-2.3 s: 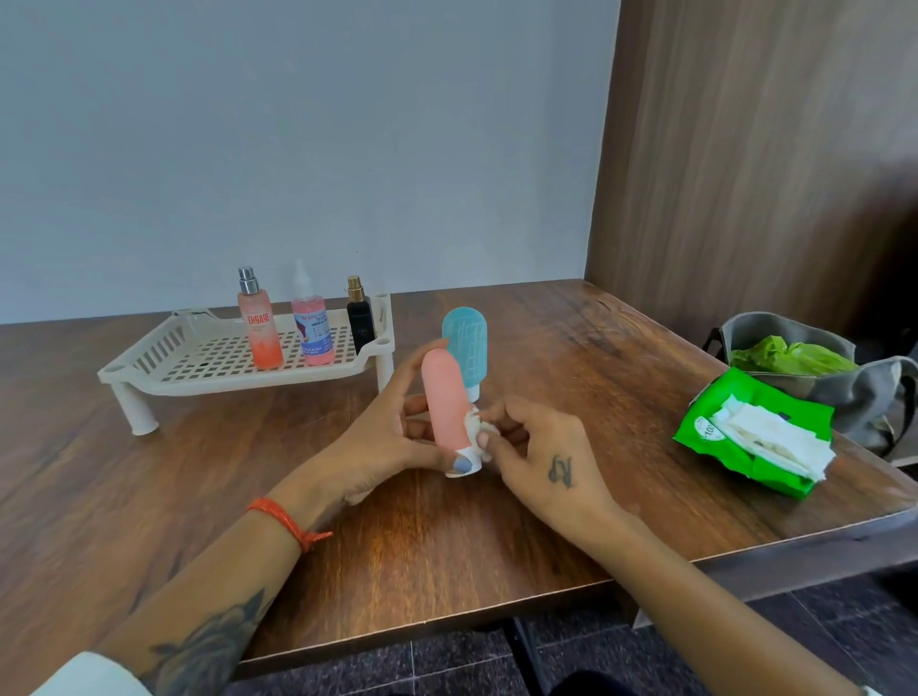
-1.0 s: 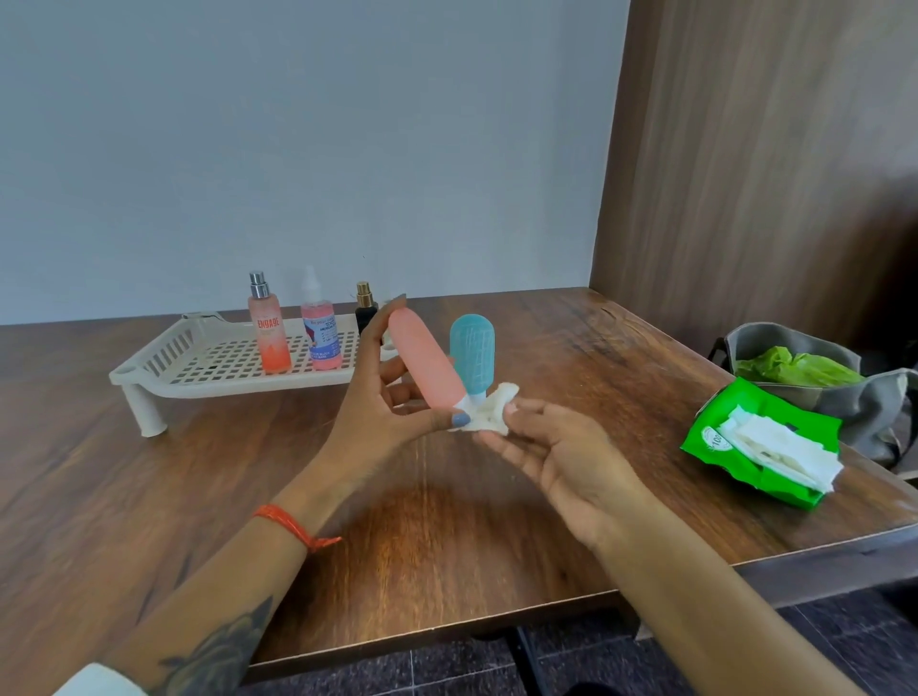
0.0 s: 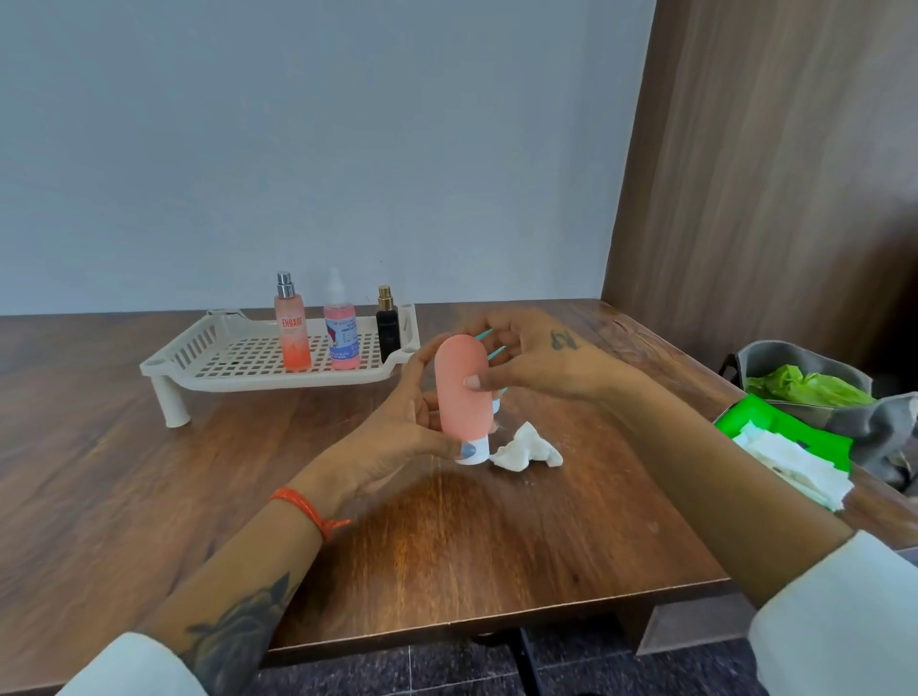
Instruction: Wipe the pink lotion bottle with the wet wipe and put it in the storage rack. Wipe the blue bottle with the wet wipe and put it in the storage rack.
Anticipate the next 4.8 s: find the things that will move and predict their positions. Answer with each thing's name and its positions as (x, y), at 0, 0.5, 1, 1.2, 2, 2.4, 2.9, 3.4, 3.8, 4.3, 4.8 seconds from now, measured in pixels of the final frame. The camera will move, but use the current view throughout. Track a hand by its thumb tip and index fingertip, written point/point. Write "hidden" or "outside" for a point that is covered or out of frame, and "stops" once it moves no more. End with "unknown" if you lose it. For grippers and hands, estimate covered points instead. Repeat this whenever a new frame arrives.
pink lotion bottle: (465, 397) (398, 352) (234, 250) (222, 263) (239, 324) stops
blue squeeze bottle: (496, 373) (496, 373) (496, 373) (496, 373) (496, 373) (496, 373) (496, 373) (488, 366) (483, 371) (484, 413) (479, 411)
left hand: (477, 455)/(464, 337) (384, 348)/(371, 298) (162, 246)/(186, 249) (167, 258)/(184, 261) (190, 279)/(203, 282) (187, 273)/(186, 263) (358, 295)/(341, 247) (480, 409)/(463, 331) (491, 435)/(459, 338) (490, 468)/(474, 354) (498, 457)/(465, 352)
right hand: (462, 384)/(452, 347) (401, 340)/(397, 302) (239, 239)/(231, 189) (224, 256)/(219, 224) (235, 313)/(231, 287) (234, 299)/(227, 275) (352, 257)/(353, 226) (474, 370)/(482, 308) (475, 372)/(485, 323) (476, 410)/(488, 360) (522, 456)/(502, 445)

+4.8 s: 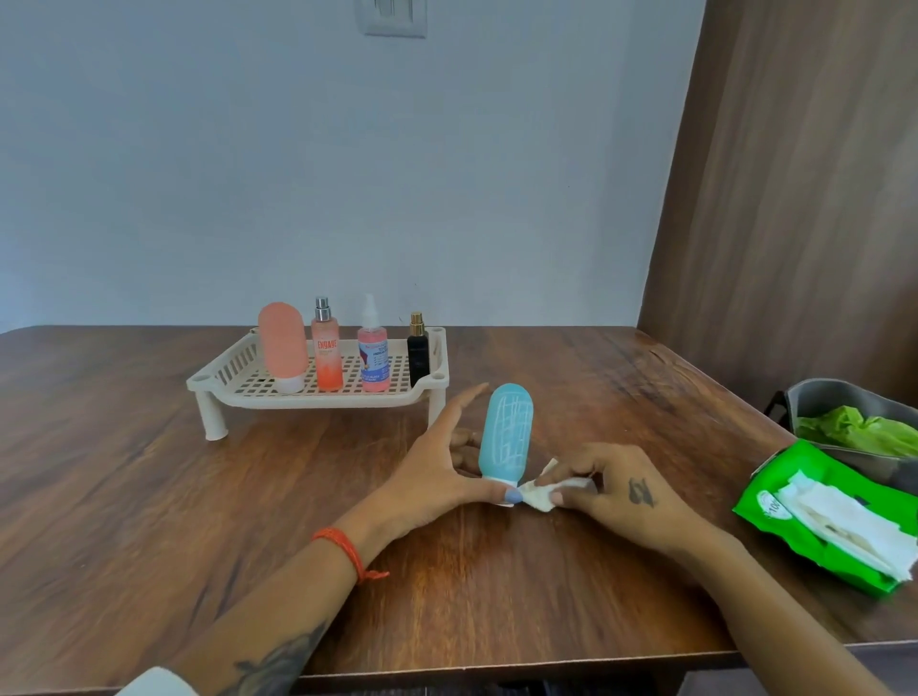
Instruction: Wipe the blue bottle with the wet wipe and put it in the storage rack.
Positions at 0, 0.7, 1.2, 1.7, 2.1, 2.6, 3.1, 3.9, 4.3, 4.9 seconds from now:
crumpled white wet wipe: (546, 492) (496, 409) (497, 412) (495, 412) (530, 404) (512, 405) (498, 419) (532, 401) (518, 403) (526, 411)
right hand: (547, 493)/(528, 480) (517, 431)/(501, 401) (513, 423)/(508, 402) (516, 424)/(504, 399) (541, 413)/(537, 384) (526, 423)/(516, 394) (520, 437)/(507, 409) (545, 414)/(539, 388) (533, 421)/(525, 394) (538, 425)/(530, 393)

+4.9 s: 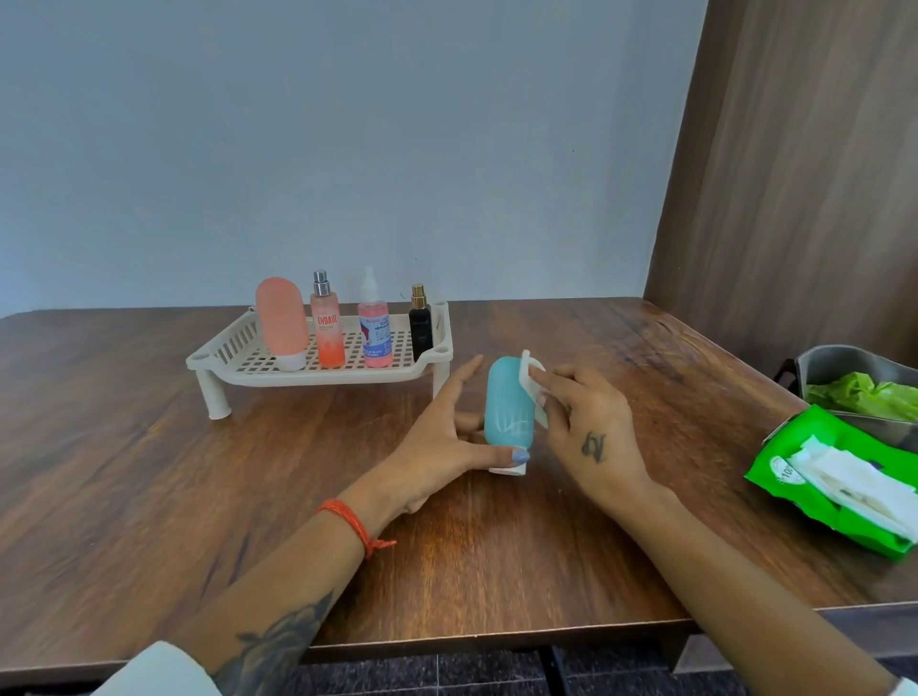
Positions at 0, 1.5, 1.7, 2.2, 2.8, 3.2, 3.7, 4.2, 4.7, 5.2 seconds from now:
crumpled white wet wipe: (532, 383) (521, 376) (526, 404) (528, 371) (524, 386) (490, 394) (496, 366) (491, 432) (497, 373) (544, 434)
right hand: (545, 397)/(537, 364) (542, 390)/(530, 368) (535, 406)/(529, 394) (538, 377)/(535, 356) (528, 391)/(525, 370) (515, 435)/(495, 398) (520, 384)/(490, 353) (526, 462)/(491, 444) (511, 411)/(490, 377) (558, 432)/(535, 416)

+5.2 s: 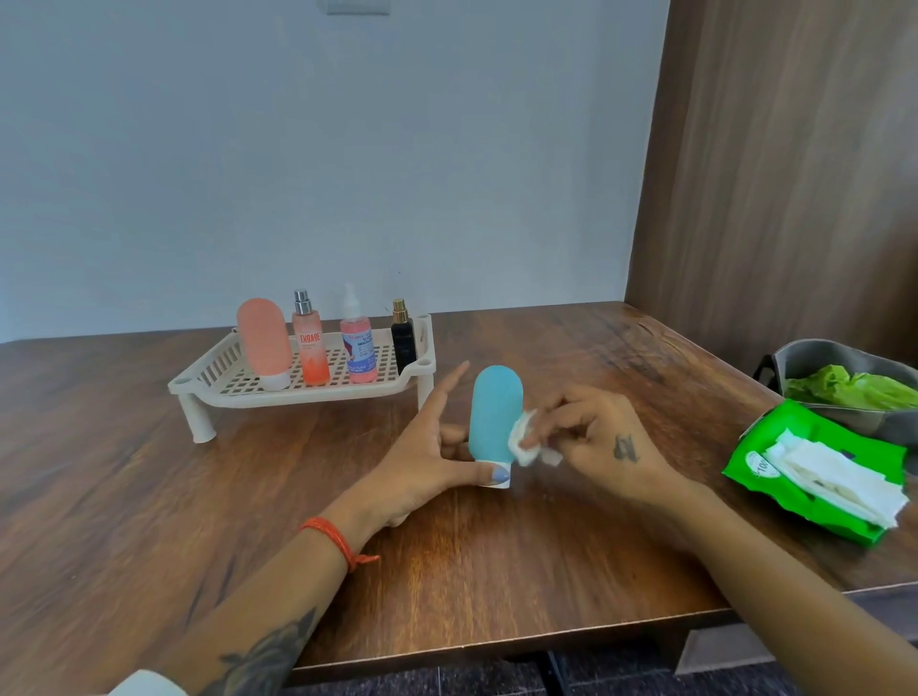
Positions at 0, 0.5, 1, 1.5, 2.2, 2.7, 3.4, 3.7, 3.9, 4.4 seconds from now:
crumpled white wet wipe: (526, 441) (468, 391) (504, 411) (482, 370) (514, 367) (513, 463) (512, 421) (506, 408) (491, 400) (490, 398)
left hand: (508, 474)/(472, 360) (499, 472)/(475, 362) (509, 468)/(478, 355) (503, 473)/(468, 359) (506, 472)/(475, 357) (504, 472)/(479, 365) (493, 465)/(474, 365) (505, 478)/(484, 372) (503, 487)/(487, 370) (502, 491)/(495, 366)
right hand: (541, 438)/(516, 423) (494, 432)/(464, 396) (526, 436)/(498, 394) (504, 398)/(466, 351) (542, 388)/(513, 371) (524, 464)/(510, 456) (521, 423)/(510, 407) (524, 417)/(512, 399) (512, 421)/(495, 393) (515, 408)/(492, 379)

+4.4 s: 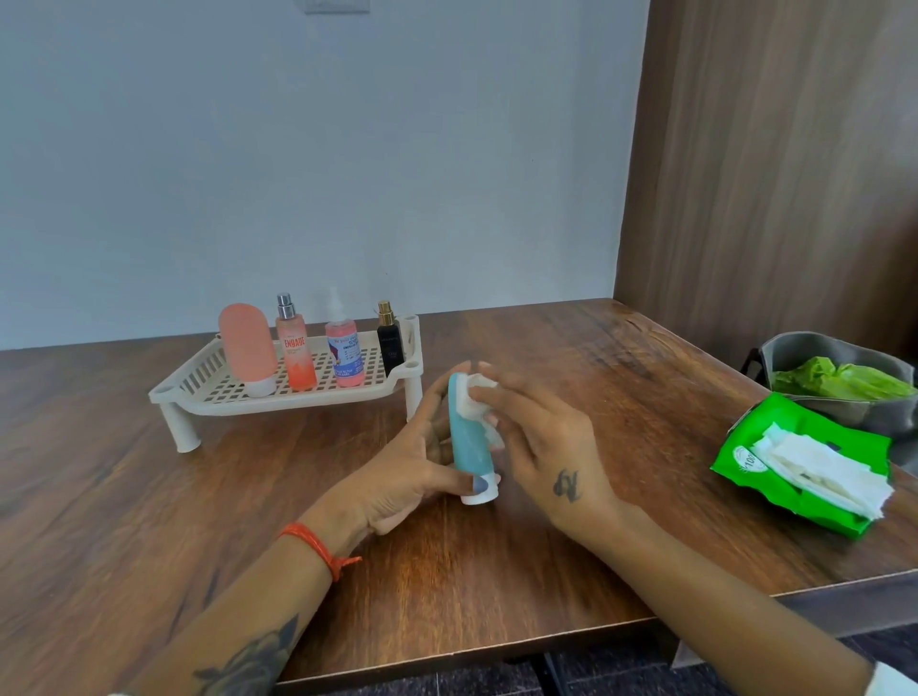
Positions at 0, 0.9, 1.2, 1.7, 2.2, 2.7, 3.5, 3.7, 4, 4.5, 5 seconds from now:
crumpled white wet wipe: (476, 399) (460, 379) (491, 418) (460, 425) (463, 403) (500, 408) (499, 401) (495, 416) (497, 474) (485, 428) (471, 379)
right hand: (501, 409)/(478, 380) (484, 400)/(463, 362) (498, 406)/(489, 379) (483, 434)/(453, 423) (486, 414)/(462, 398) (517, 408)/(497, 392) (505, 394)/(499, 380) (505, 411)/(498, 405) (514, 454)/(510, 451) (502, 418)/(481, 408) (479, 389)/(473, 369)

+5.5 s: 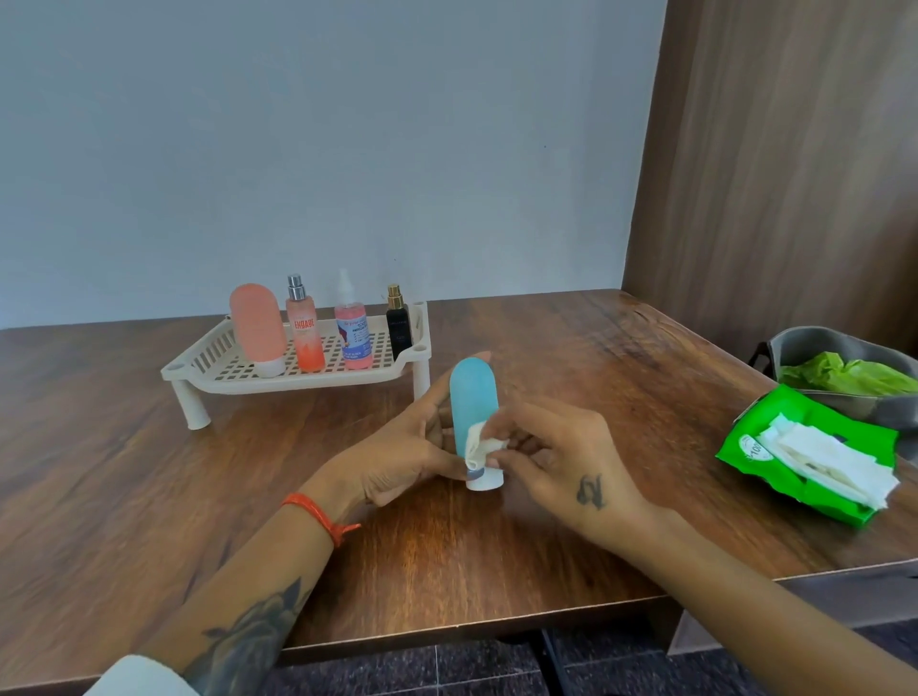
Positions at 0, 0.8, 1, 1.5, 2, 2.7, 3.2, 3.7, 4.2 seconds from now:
crumpled white wet wipe: (480, 446) (474, 449) (456, 428) (451, 421) (448, 423) (491, 379) (452, 378) (499, 396) (473, 408)
right hand: (493, 451)/(483, 436) (503, 445)/(473, 444) (479, 428)/(465, 413) (474, 425)/(464, 410) (479, 435)/(465, 415) (496, 375)/(491, 369) (479, 380)/(455, 367) (499, 382)/(497, 384) (488, 417)/(474, 401)

